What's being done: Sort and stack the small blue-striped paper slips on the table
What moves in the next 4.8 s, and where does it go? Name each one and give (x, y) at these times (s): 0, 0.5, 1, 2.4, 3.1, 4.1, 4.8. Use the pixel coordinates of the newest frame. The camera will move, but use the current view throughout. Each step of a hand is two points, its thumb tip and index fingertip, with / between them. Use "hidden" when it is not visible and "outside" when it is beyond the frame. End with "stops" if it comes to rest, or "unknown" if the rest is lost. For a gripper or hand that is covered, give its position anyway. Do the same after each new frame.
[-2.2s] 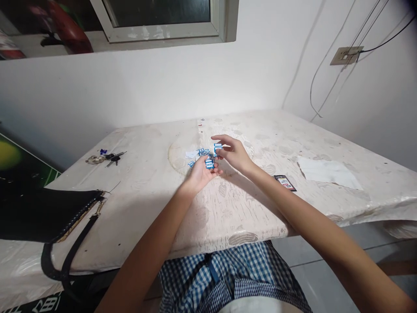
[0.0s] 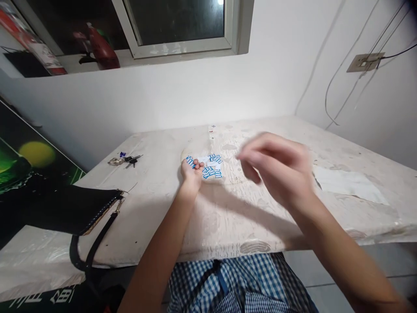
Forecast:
stack of blue-striped paper slips: (190, 162) (190, 163) (192, 163) (225, 171) (224, 171) (228, 176) (209, 163)
blue-striped paper slip: (215, 159) (211, 157) (219, 161) (225, 165) (226, 166) hidden hidden
left hand: (189, 160)/(190, 161) (190, 161)/(189, 161) (191, 161)/(192, 160) (221, 161)/(230, 161) (221, 160)/(228, 162) (231, 161)/(233, 167) (204, 158)/(212, 158)
right hand: (245, 158)/(228, 168) (218, 162)/(207, 155) (216, 165)/(212, 163) (228, 162)/(218, 161) (225, 162)/(221, 162) (231, 171)/(217, 164) (228, 173)/(225, 165)

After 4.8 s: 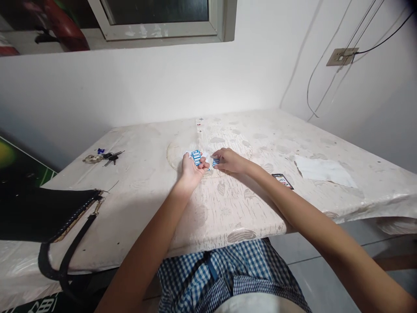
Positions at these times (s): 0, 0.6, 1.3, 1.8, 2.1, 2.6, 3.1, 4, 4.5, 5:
stack of blue-striped paper slips: (195, 157) (205, 159) (196, 156) (187, 154) (190, 155) (204, 159) (209, 163) (208, 162) (208, 162) (182, 157)
blue-striped paper slip: (215, 163) (215, 150) hidden hidden hidden hidden hidden hidden hidden hidden
blue-striped paper slip: hidden hidden hidden (205, 165) (210, 163) (214, 151) (210, 158) hidden hidden hidden
left hand: (190, 153)/(198, 152) (199, 151)/(210, 154) (191, 150)/(200, 152) (181, 151)/(188, 150) (185, 151)/(192, 151) (205, 153)/(209, 156) (209, 154)/(215, 158) (207, 154)/(209, 157) (206, 153)/(212, 156) (181, 154)/(183, 153)
right hand: (216, 167)/(213, 159) (218, 150)/(217, 139) (217, 157)/(211, 151) (208, 170)/(200, 163) (209, 170)/(203, 156) (216, 154)/(209, 141) (211, 160)/(207, 156) (208, 161)/(205, 155) (208, 168)/(207, 163) (206, 169)/(203, 164)

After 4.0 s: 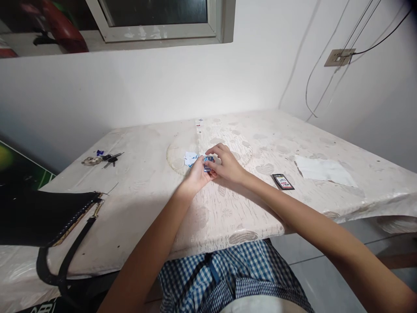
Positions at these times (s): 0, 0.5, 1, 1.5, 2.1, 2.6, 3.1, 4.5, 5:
stack of blue-striped paper slips: (208, 163) (209, 164) (182, 158) (190, 159) (210, 166) (185, 154) (180, 160) (184, 159) (189, 160)
blue-striped paper slip: hidden hidden (203, 166) (211, 158) (210, 161) hidden hidden hidden hidden
left hand: (207, 156)/(209, 158) (206, 154)/(212, 157) (181, 156)/(183, 154) (188, 155)/(192, 155) (207, 154)/(214, 160) (180, 149)/(185, 151) (174, 155)/(180, 158) (177, 155)/(183, 160) unknown
right hand: (209, 162)/(205, 157) (209, 169)/(207, 164) (206, 170)/(203, 165) (215, 155)/(212, 156) (214, 157)/(207, 160) (211, 158)/(204, 155) (205, 171)/(196, 167) (212, 162)/(210, 161) (216, 159)/(211, 157)

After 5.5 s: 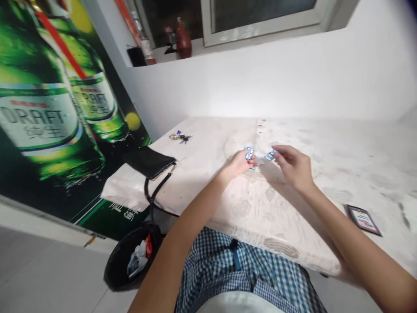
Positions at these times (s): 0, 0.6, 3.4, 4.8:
stack of blue-striped paper slips: (249, 154) (263, 162) (234, 149) (232, 148)
left hand: (252, 150)/(253, 152) (266, 152)/(274, 159) (233, 146)/(235, 145) (232, 144)/(233, 146)
right hand: (275, 154)/(272, 148) (271, 158)/(265, 157) unknown

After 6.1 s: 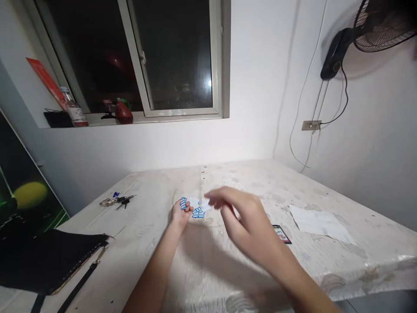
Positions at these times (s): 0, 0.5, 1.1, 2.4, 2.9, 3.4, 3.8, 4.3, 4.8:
stack of blue-striped paper slips: (183, 203) (181, 204) (184, 204) (206, 209) (205, 206) (206, 207) (181, 202) stops
left hand: (184, 200)/(184, 200) (183, 202)/(182, 200) (185, 201)/(185, 200) (207, 201)/(210, 202) (204, 200)/(207, 203) (205, 199)/(208, 203) (181, 201)/(181, 201) (184, 202)/(181, 202) (185, 203)/(182, 202)
right hand: (221, 205)/(199, 199) (203, 211)/(203, 209) (210, 204)/(207, 204) (210, 199)/(205, 199) (210, 197)/(211, 196) (207, 203)/(207, 204) (204, 207)/(199, 203) (200, 213)/(196, 212) (204, 214)/(199, 212)

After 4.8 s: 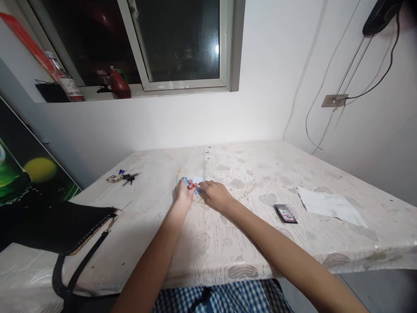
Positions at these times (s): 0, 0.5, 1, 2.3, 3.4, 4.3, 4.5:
stack of blue-striped paper slips: (185, 182) (189, 182) (203, 186) (187, 182) (199, 185) (206, 190) (193, 180)
blue-striped paper slip: hidden hidden hidden (202, 193) (209, 181) (209, 184) hidden
left hand: (188, 181)/(185, 180) (189, 180)/(188, 180) (203, 178)/(208, 181) (189, 178)/(188, 178) (200, 179)/(201, 180) (210, 180)/(210, 184) (193, 174)/(193, 177)
right hand: (206, 192)/(201, 190) (211, 185)/(204, 185) (209, 180)/(205, 177) (203, 197)/(203, 191) (215, 180)/(207, 178) (208, 186)/(204, 177) (210, 182)/(207, 176)

